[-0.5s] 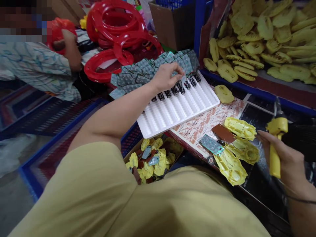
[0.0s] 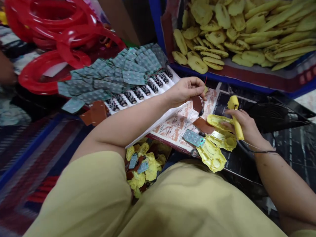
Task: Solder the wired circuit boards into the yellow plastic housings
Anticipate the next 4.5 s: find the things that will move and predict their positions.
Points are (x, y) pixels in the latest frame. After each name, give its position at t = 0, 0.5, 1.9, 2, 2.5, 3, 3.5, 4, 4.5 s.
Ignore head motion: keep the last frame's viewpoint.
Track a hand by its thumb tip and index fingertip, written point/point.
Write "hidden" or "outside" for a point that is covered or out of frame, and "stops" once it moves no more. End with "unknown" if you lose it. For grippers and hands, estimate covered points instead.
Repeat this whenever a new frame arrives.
yellow soldering gun: (235, 113) (257, 108) (239, 115) (248, 116) (281, 150) (260, 146) (262, 146) (279, 151) (263, 153)
yellow plastic housing: (221, 123) (228, 125) (224, 119) (227, 120) stops
wired circuit board: (197, 103) (210, 122) (202, 114) (201, 115) (205, 118) (206, 118) (205, 118) (206, 117) hidden
left hand: (211, 87)/(202, 88) (226, 115)/(224, 114) (216, 114)/(217, 116) (217, 115)/(219, 117) (221, 117)/(221, 118) stops
right hand: (221, 120)/(223, 114) (231, 117)/(240, 110) (225, 124)/(228, 115) (230, 126)/(233, 118) (267, 146)/(288, 135) (248, 144)/(255, 147) (249, 145)/(257, 147) (266, 150)/(288, 141) (251, 151)/(262, 143)

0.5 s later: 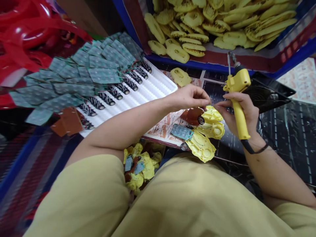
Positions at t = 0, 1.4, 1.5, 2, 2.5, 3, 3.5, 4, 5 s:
yellow soldering gun: (238, 93) (225, 103) (232, 102) (264, 133) (246, 131) (247, 131) (263, 134) (249, 137) (248, 138)
wired circuit board: (195, 115) (188, 107) (187, 108) (192, 111) (193, 110) (192, 110) (193, 109) hidden hidden
left hand: (209, 105)/(207, 104) (202, 105)/(203, 106) (204, 105)/(205, 107) (208, 107)/(208, 108) (206, 108)/(208, 109) (206, 108)/(208, 108) (207, 109)/(208, 109) (207, 109)/(207, 110) (206, 112)/(207, 111)
right hand: (213, 106)/(221, 98) (212, 114)/(215, 104) (216, 116)/(219, 106) (252, 131)/(269, 117) (235, 131)/(241, 132) (235, 132)/(242, 133) (252, 134)/(270, 123) (238, 137)/(247, 129) (236, 138)/(245, 141)

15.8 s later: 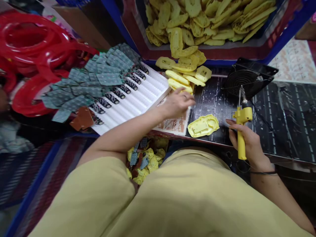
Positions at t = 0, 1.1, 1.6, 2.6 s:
yellow soldering gun: (242, 124) (221, 113) (225, 107) (232, 128)
yellow plastic housing: (203, 126) (203, 126) (203, 126) (211, 133)
yellow plastic housing: hidden (202, 114) (206, 108) (205, 118)
yellow plastic housing: hidden (200, 101) (181, 94) (197, 101)
left hand: (189, 107)/(196, 107) (193, 106)/(198, 100) (179, 88)/(186, 92) (200, 122)/(204, 109)
right hand: (227, 130)/(225, 128) (208, 123)/(209, 116) (214, 114)/(211, 108) (215, 145)/(217, 130)

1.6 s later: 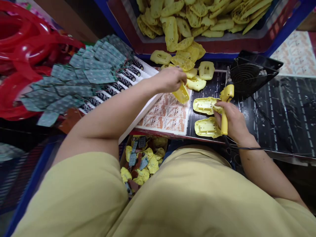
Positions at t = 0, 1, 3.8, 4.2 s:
yellow soldering gun: (226, 104) (234, 127) (237, 121) (227, 118)
yellow plastic housing: (208, 128) (214, 134) (201, 129) (203, 127)
yellow plastic housing: (206, 106) (206, 116) (201, 110) (201, 110)
yellow plastic housing: (180, 92) (197, 99) (192, 94) (192, 94)
wired circuit board: (100, 76) (100, 76) (136, 92) hidden
left hand: (178, 85)/(185, 89) (200, 120)/(204, 107) (145, 73)/(147, 75) (195, 119)/(196, 120)
right hand: (215, 112)/(212, 106) (217, 144)/(218, 129) (220, 131)/(220, 122) (210, 131)/(213, 121)

